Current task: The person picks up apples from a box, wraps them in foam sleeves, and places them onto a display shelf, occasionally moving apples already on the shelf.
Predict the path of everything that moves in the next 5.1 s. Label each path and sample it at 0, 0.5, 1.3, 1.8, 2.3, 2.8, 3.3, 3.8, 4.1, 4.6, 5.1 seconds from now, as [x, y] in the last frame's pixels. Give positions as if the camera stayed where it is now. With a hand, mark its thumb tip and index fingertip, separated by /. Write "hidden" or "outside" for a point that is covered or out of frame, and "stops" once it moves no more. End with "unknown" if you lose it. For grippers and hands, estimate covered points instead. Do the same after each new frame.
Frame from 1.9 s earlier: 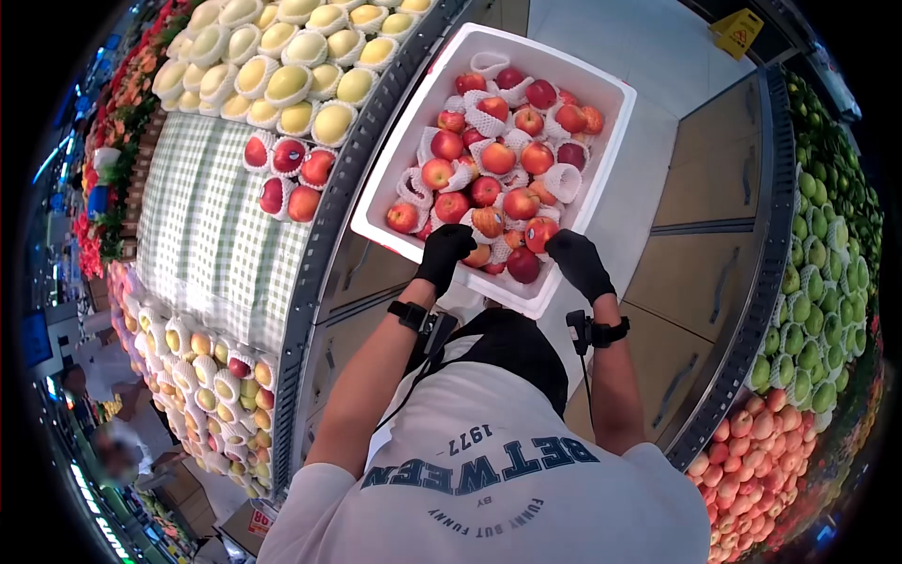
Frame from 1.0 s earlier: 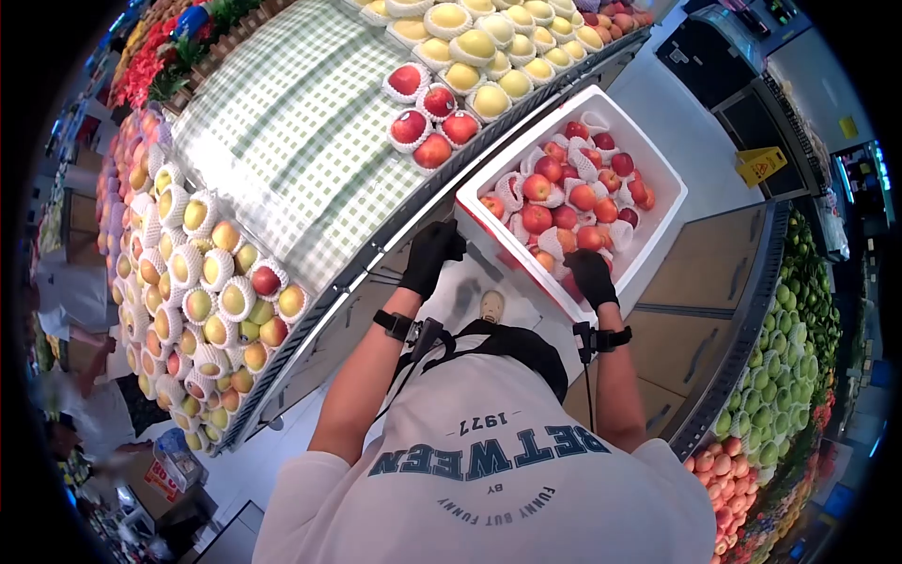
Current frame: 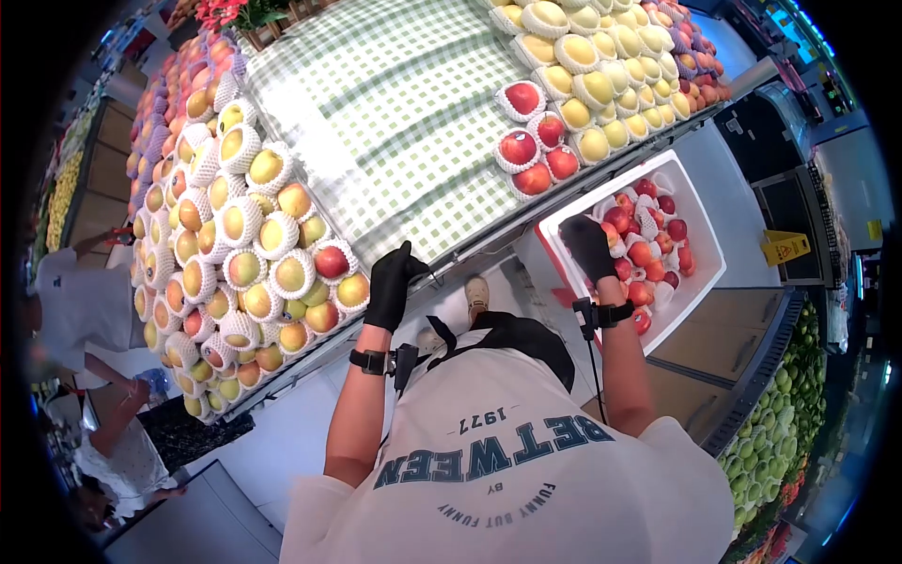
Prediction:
dark red apple: [517, 147] [517, 147] [518, 143] [481, 135] [499, 152] [485, 174] [480, 200] [440, 216] [449, 238] [522, 239] [605, 253]
white foam net sleeve: [512, 165] [512, 165] [526, 140] [494, 135] [515, 151] [507, 180] [456, 211] [487, 211] [509, 231] [571, 254] [626, 305]
left hand: [405, 246]/[418, 263] [475, 192]/[462, 177] [536, 158]/[505, 129] [508, 156]/[471, 112] [521, 182]/[490, 127] [504, 206]/[479, 152] [474, 236]/[443, 179] [450, 258]/[408, 200] [474, 277]/[434, 207] [508, 236]/[522, 227] [612, 287]/[612, 262]
right hand: [565, 228]/[564, 230] [557, 200]/[556, 202] [569, 193]/[566, 195] [565, 166]/[561, 166] [532, 161]/[533, 141] [515, 186]/[522, 161] [501, 222]/[505, 186] [475, 241]/[490, 221] [488, 260]/[508, 245] [583, 265]/[594, 250] [648, 310]/[646, 302]

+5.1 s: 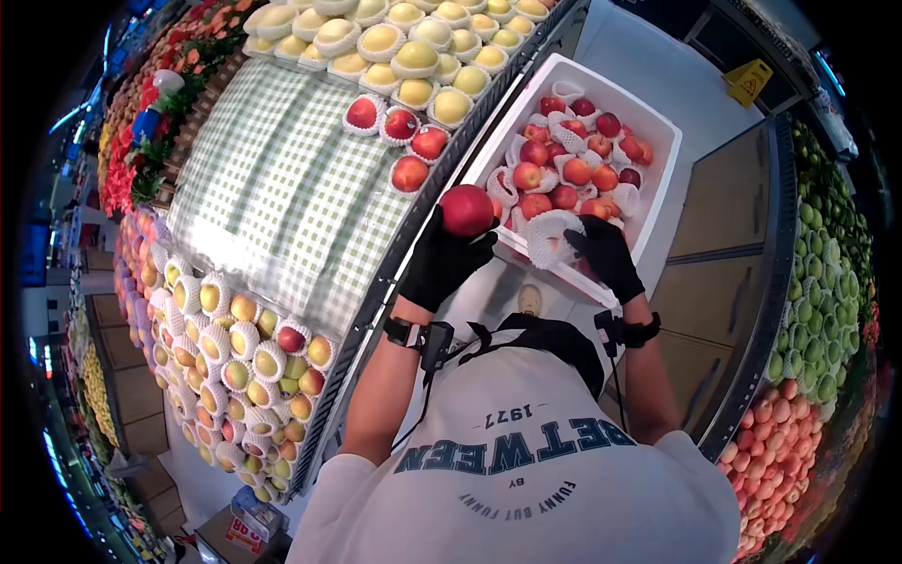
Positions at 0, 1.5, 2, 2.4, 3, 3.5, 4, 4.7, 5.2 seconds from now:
dark red apple: [465, 211] [523, 219] stops
white foam net sleeve: [552, 238] [602, 231] [577, 226] [554, 238] [544, 212] [556, 140] stops
left hand: [487, 241]/[484, 214] [527, 229]/[514, 213] [480, 209]/[475, 192] [429, 211]/[424, 201] [413, 217]/[411, 207] [413, 221]/[411, 213] [398, 247]/[395, 240] [359, 245]/[357, 235] [354, 201]/[343, 187]
right hand: [568, 233]/[568, 225] [624, 222]/[622, 220] [593, 219]/[596, 218] [556, 237]/[569, 233] [553, 210]/[561, 207] [561, 158]/[565, 147] [510, 169]/[509, 174] [496, 208]/[498, 214] [498, 212]/[500, 220]

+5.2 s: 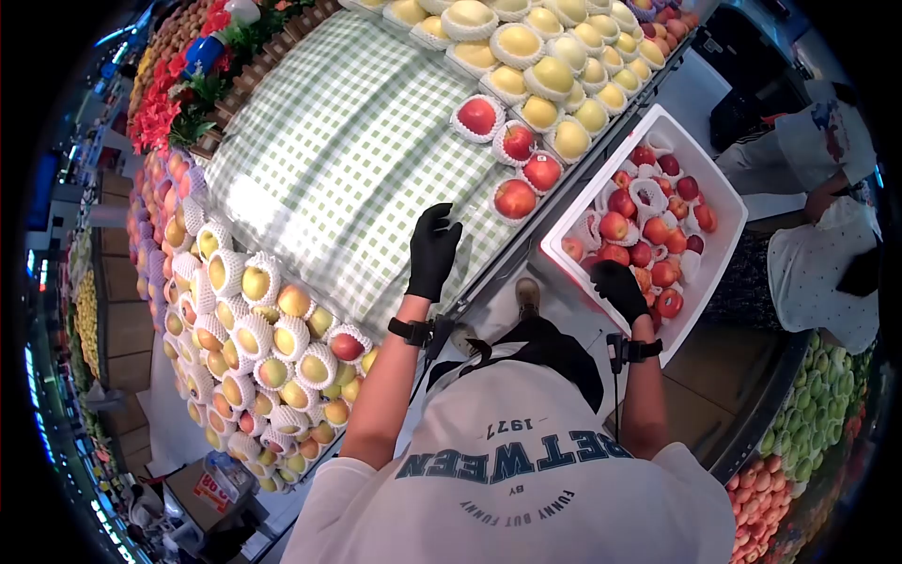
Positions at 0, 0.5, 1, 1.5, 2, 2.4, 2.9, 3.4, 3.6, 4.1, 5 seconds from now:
orange-red apple: [476, 116] [478, 120] [473, 125] [434, 176] [462, 299] [505, 309] [580, 282] [624, 270] [639, 276] [636, 271] [634, 263]
white foam net sleeve: [475, 135] [493, 121] [487, 123] [454, 169] [491, 295] [532, 319] [601, 269] [628, 244] [646, 249] [648, 300] [658, 331]
left hand: [460, 225]/[449, 205] [487, 142]/[469, 105] [486, 137]/[469, 104] [461, 195]/[418, 160] [475, 334]/[445, 282] [498, 350]/[476, 294] [572, 325]/[563, 278] [647, 296]/[621, 256] [660, 305]/[640, 256] [641, 265]/[644, 266] [649, 265]/[638, 256]
right hand: [597, 272]/[594, 277] [622, 250]/[617, 248] [621, 234]/[617, 233] [572, 232]/[569, 230] [500, 294]/[486, 278] [529, 324]/[521, 291] [594, 303]/[601, 278] [657, 275]/[654, 253] [674, 277]/[672, 258] [681, 306]/[674, 299] [693, 341]/[687, 340]

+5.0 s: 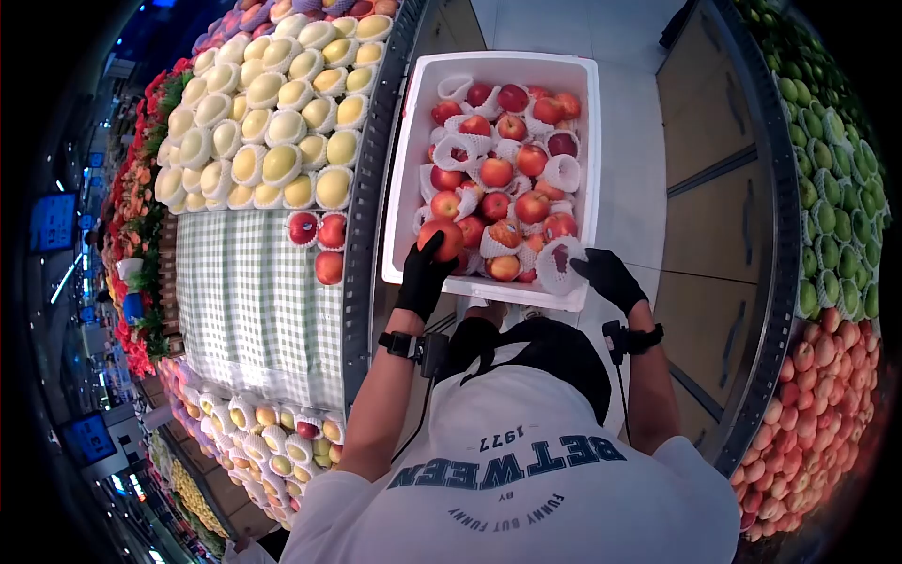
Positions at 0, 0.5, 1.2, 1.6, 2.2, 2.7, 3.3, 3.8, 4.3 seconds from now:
orange-red apple: [440, 240] [424, 204] [417, 113] [456, 81] [449, 85] stops
white foam net sleeve: [561, 265] [562, 167] stops
left hand: [438, 238]/[439, 231] [418, 201]/[424, 196] [425, 114]/[420, 105] [471, 87]/[447, 80] [441, 101]/[435, 90] [398, 262]/[402, 256] [373, 349]/[374, 347] [344, 385]/[341, 390] [330, 377]/[325, 372]
right hand: [573, 264]/[576, 263] [529, 176]/[538, 167] [549, 208]/[549, 194] [579, 256]/[575, 244] [585, 260]/[578, 249] [535, 234]/[544, 248] [468, 271]/[462, 269] [413, 286]/[422, 296] [398, 300]/[399, 297]

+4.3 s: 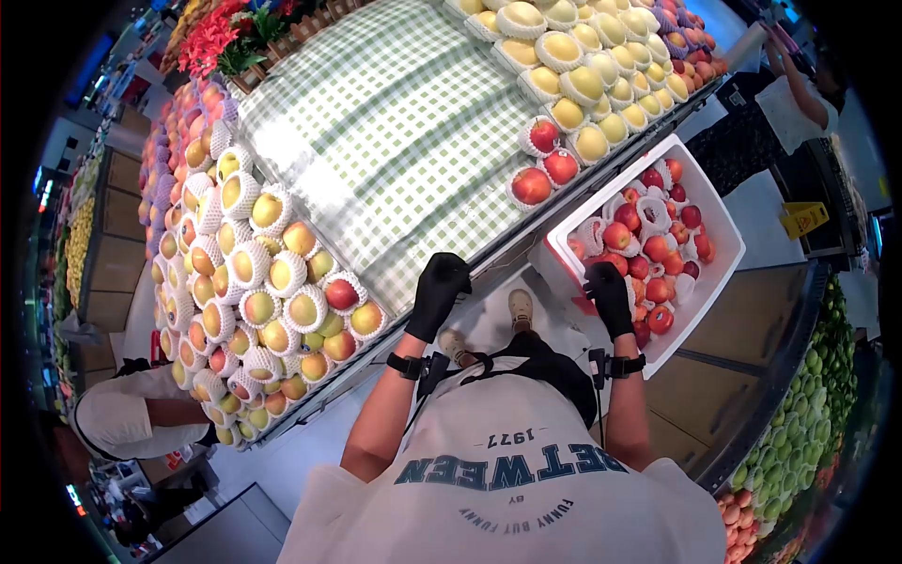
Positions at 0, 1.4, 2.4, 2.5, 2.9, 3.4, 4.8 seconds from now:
red apple with stem: [543, 135] [529, 133] [502, 209] [499, 209] [483, 217] [435, 218] [601, 273]
white foam net sleeve: [527, 141] [534, 113] [488, 187] [486, 186] [498, 195] [469, 231] [578, 274]
left hand: [466, 274]/[460, 265] [551, 144]/[520, 110] [493, 238]/[466, 204] [498, 239]/[465, 199] [504, 240]/[464, 199] [414, 216]/[441, 212] [576, 283]/[581, 271]
right hand: [590, 273]/[589, 271] [621, 232]/[617, 228] [510, 230]/[514, 191] [506, 230]/[512, 189] [514, 219]/[519, 203] [474, 220]/[482, 215] [624, 278]/[621, 266]

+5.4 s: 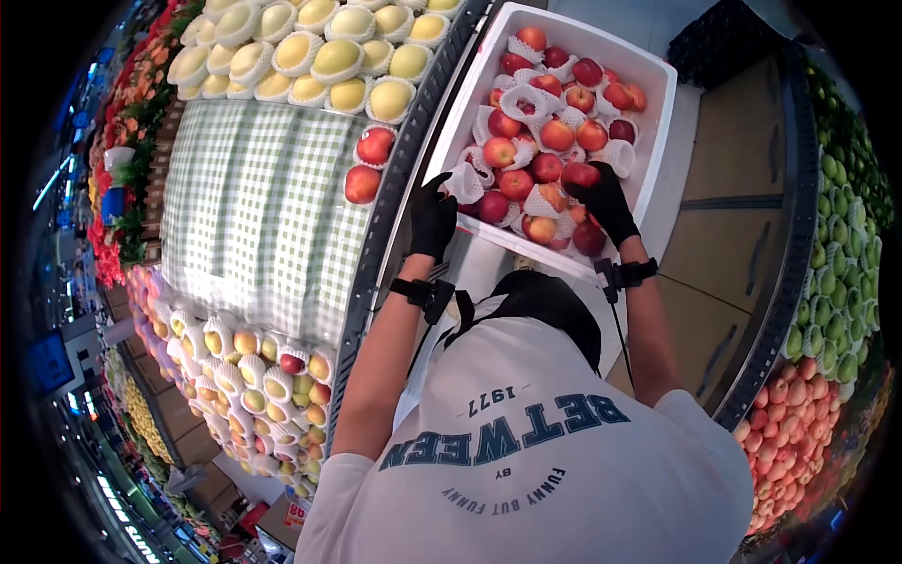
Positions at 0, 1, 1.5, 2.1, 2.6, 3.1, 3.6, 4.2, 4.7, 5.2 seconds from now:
red apple with stem: [579, 176] [545, 167] stops
red-yellow apple: [362, 185] [362, 185] [362, 185] [350, 183] [333, 238] [356, 285] [353, 257] [360, 248] [337, 259] [394, 233]
white foam net sleeve: [351, 199] [351, 199] [351, 199] [366, 183] [332, 215] [347, 259] [359, 237] [390, 223] [399, 232] [500, 209]
left hand: [453, 199]/[450, 178] [420, 241]/[414, 228] [377, 188]/[333, 192] [365, 174]/[343, 190] [364, 239]/[303, 230] [384, 308]/[318, 270] [385, 265]/[335, 248] [383, 263]/[341, 238] [370, 279]/[350, 254] [383, 236]/[398, 238]
right hand: [564, 188]/[580, 163] [489, 184]/[486, 155] [537, 204]/[536, 183] [561, 220]/[561, 208] [481, 218]/[475, 214] [366, 268]/[357, 241] [360, 256]/[365, 223] [396, 234]/[389, 212] [405, 223]/[404, 220] [508, 210]/[515, 204]

